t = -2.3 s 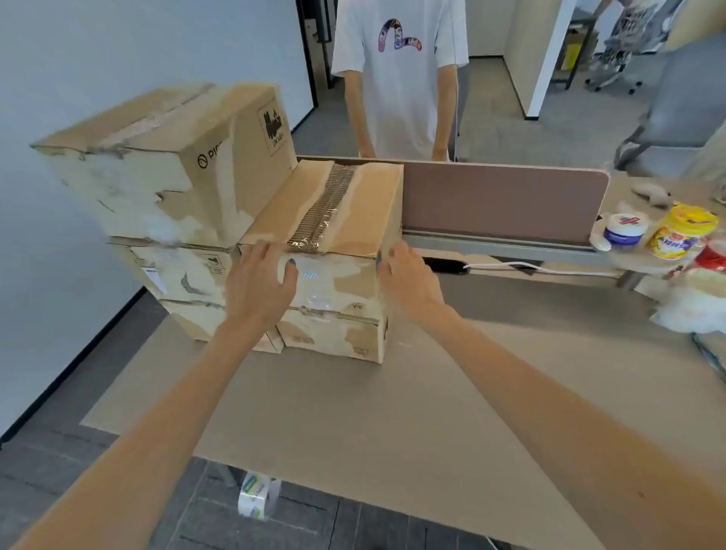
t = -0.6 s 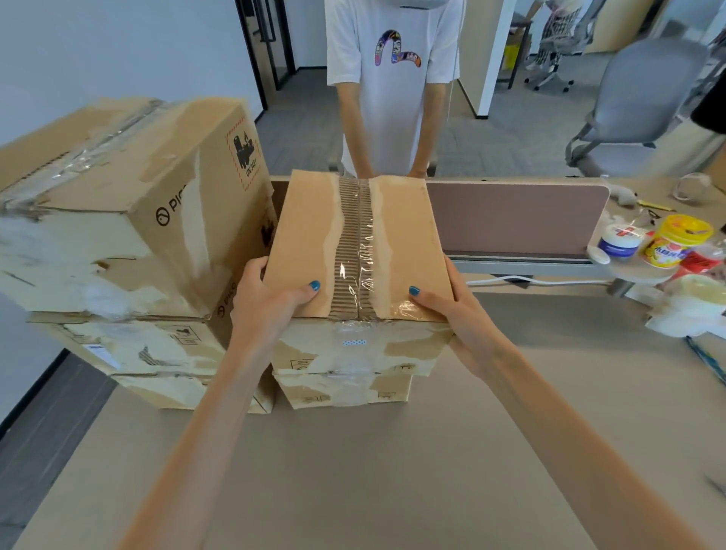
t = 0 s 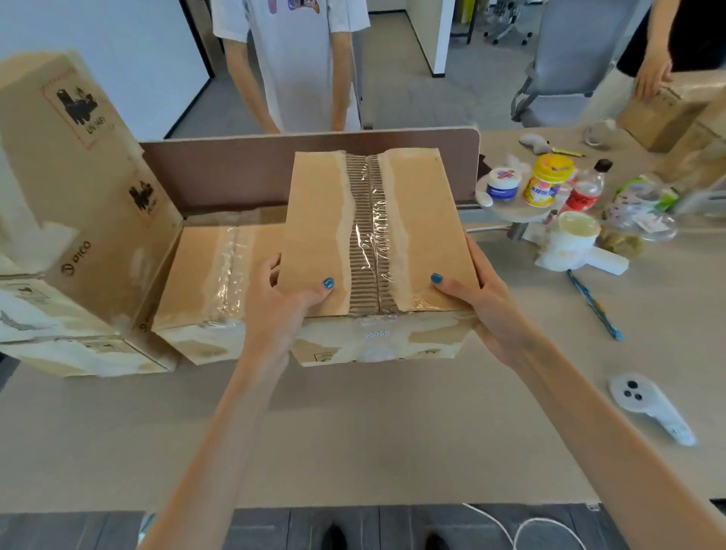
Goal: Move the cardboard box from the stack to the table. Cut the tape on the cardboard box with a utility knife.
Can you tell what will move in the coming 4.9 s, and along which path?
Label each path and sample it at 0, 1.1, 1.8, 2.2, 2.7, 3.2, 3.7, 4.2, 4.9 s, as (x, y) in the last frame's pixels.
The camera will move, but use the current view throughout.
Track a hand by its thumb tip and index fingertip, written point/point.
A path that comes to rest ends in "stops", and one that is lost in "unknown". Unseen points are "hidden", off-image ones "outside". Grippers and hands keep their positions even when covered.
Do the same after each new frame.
brown cardboard box with torn taped seam: (377, 252) (483, 327) (488, 323) (491, 313) stops
white utility knife: hidden hidden (603, 426) (556, 433) (519, 410) (513, 386) (502, 378) (522, 373) (513, 332)
left hand: (331, 284)/(291, 252) (460, 369)/(423, 325) (474, 390)/(479, 360) (474, 369)/(479, 341) (466, 364)/(460, 334) (463, 361)/(458, 334) (465, 360)/(458, 338) (459, 358)/(456, 338) (468, 342)/(461, 326)
right hand: (434, 279)/(451, 232) (543, 351)/(541, 331) (585, 444)/(573, 414) (567, 443)/(557, 430) (519, 408)/(517, 405) (518, 387)/(512, 381) (524, 393)/(511, 383) (558, 404)/(532, 381) (526, 333)/(516, 328)

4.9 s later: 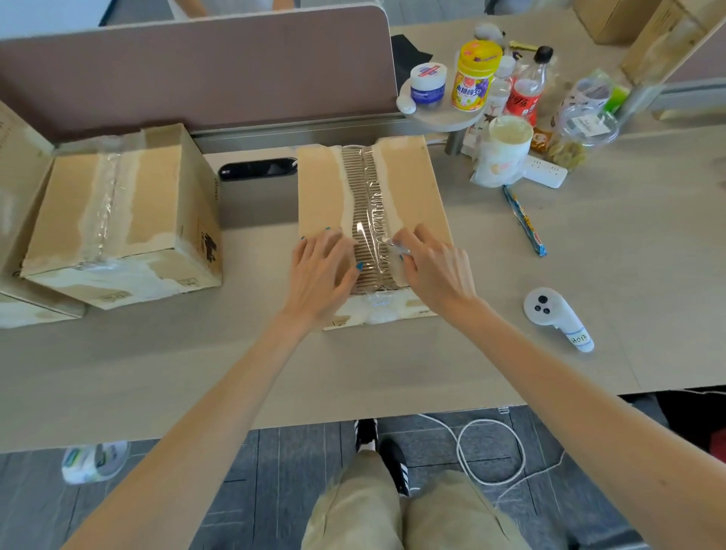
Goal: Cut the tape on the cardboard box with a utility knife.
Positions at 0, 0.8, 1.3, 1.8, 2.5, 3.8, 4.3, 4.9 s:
brown cardboard box with torn taped seam: (374, 232) (376, 240) (363, 258) (345, 287) (346, 288) (354, 249) stops
white utility knife: (399, 249) (369, 135) (368, 143) (369, 164) (362, 170) (342, 137) (326, 147) (335, 191)
left hand: (352, 263)/(352, 248) (350, 163)/(339, 146) (347, 179)/(343, 167) (338, 198)/(339, 189) (336, 203)/(339, 190) (310, 168)/(315, 153) (316, 180)/(326, 170) (319, 187)/(324, 166)
right hand: (412, 250)/(404, 245) (377, 150)/(380, 128) (374, 158)/(379, 147) (380, 162)/(374, 168) (367, 167)/(360, 177) (348, 144)/(350, 158) (344, 153)/(343, 157) (350, 195)/(352, 201)

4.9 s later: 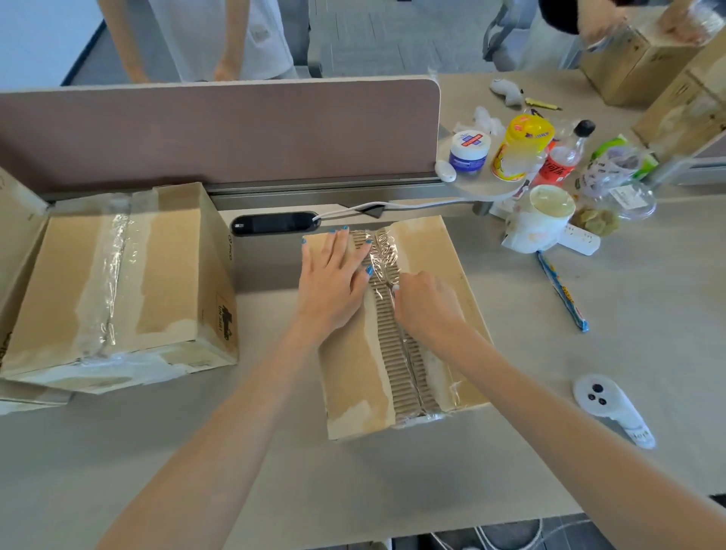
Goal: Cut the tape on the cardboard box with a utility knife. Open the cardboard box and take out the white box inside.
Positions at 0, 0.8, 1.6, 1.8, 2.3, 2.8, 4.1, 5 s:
brown cardboard box with torn taped seam: (395, 327) (404, 334) (407, 342) (407, 345) (407, 345) (409, 347) (404, 330) (370, 331)
white utility knife: (396, 290) (430, 404) (466, 445) (483, 471) (499, 501) (515, 499) stops
left hand: (361, 267)/(364, 241) (392, 425)/(381, 378) (382, 440)/(388, 396) (391, 455)/(401, 412) (390, 457)/(401, 415) (388, 436)/(402, 402) (357, 392)/(365, 358) (326, 374)/(292, 350)
right hand: (403, 285)/(403, 289) (443, 408)/(441, 402) (471, 447)/(475, 441) (481, 479)/(484, 459) (506, 509)/(501, 492) (488, 449)/(504, 435) (469, 390)/(470, 363) (390, 326)/(413, 287)

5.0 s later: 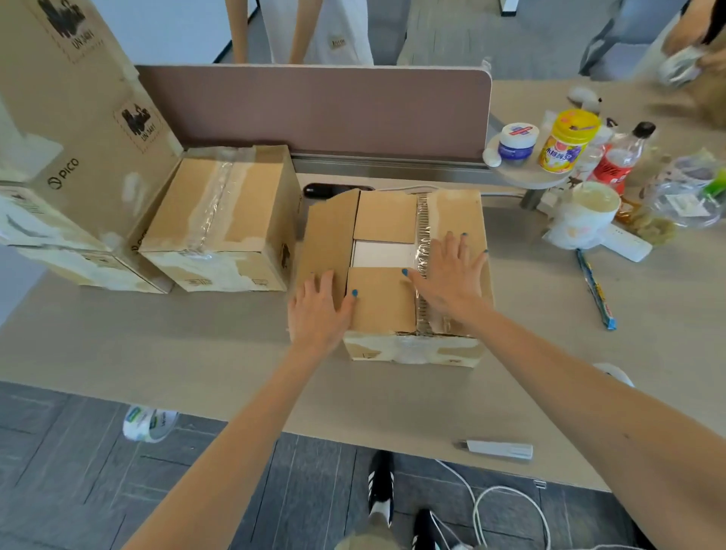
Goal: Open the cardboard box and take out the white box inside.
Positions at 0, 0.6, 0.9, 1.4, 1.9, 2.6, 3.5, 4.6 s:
brown cardboard box with torn taped seam: (395, 276) (412, 277) (415, 276) (425, 277) (410, 283) (380, 284) (386, 273) (385, 276)
left hand: (350, 290)/(329, 270) (365, 232)/(344, 217) (368, 227)/(346, 211) (359, 223)/(353, 212) (337, 227)/(340, 214) (338, 244)/(316, 206) (332, 150)/(347, 135) (348, 237)/(356, 230)
right hand: (409, 266)/(437, 242) (413, 232)/(442, 199) (421, 219)/(444, 198) (480, 189)/(469, 161) (446, 253)/(467, 216) (418, 250)/(428, 223) (432, 154)/(419, 140) (406, 240)/(405, 220)

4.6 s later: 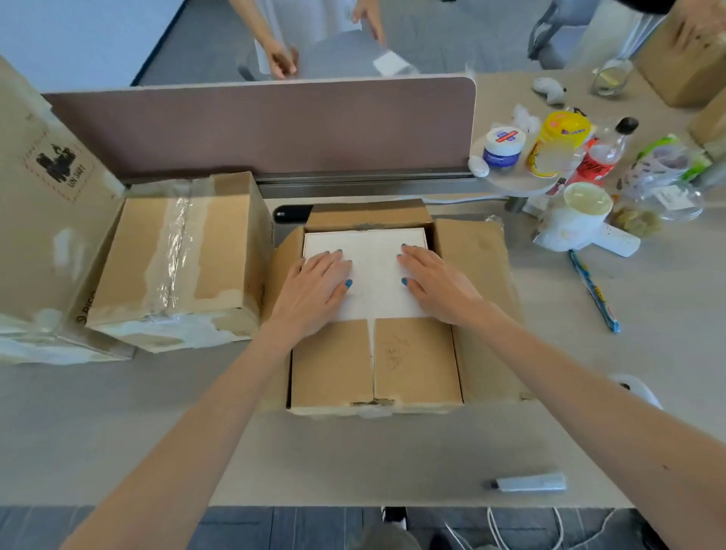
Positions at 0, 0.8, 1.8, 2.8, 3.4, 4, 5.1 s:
brown cardboard box with torn taped seam: (383, 312) (390, 353) (384, 344) (389, 352) stops
white box: (368, 276) (368, 276) (368, 276) (368, 276) (371, 309) (372, 309) (384, 272)
left hand: (340, 280)/(347, 268) (330, 338)/(341, 334) (338, 425)/(323, 358) (343, 377)/(327, 338) (333, 343)/(316, 344) (354, 340)/(325, 307) (354, 289)/(327, 253)
right hand: (406, 275)/(400, 252) (407, 328)/(416, 342) (415, 427)/(409, 361) (408, 364)/(431, 320) (421, 345)/(442, 307) (398, 336)/(439, 321) (434, 296)/(465, 263)

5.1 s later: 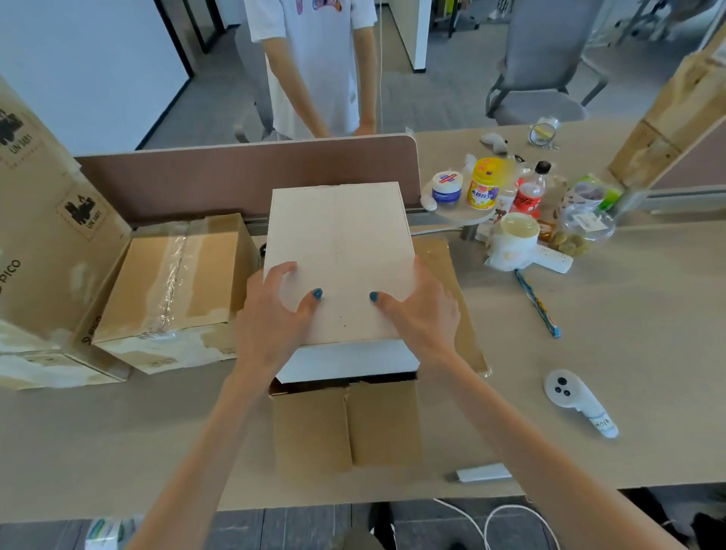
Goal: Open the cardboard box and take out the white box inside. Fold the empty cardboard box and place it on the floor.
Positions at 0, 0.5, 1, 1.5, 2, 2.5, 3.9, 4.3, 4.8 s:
brown cardboard box with torn taped seam: (352, 380) (352, 380) (352, 380) (352, 380) (352, 380) (352, 380) (354, 341) (376, 326) (366, 289)
white box: (341, 278) (486, 236) (553, 291) (495, 311) (495, 313) (500, 314) (509, 307) stops
left hand: (314, 287)/(293, 261) (462, 236)/(431, 203) (535, 286)/(512, 263) (476, 313)/(457, 295) (484, 327)/(462, 305) (501, 375)/(493, 325) (419, 357)/(399, 331) (386, 337)/(365, 307) (301, 328)/(289, 299)
right hand: (375, 289)/(400, 266) (530, 255)/(560, 223) (598, 300)/(620, 280) (533, 318)/(552, 296) (534, 332)/(556, 302) (525, 378)/(529, 326) (535, 366)/(526, 341) (505, 353)/(494, 347) (436, 357)/(433, 371)

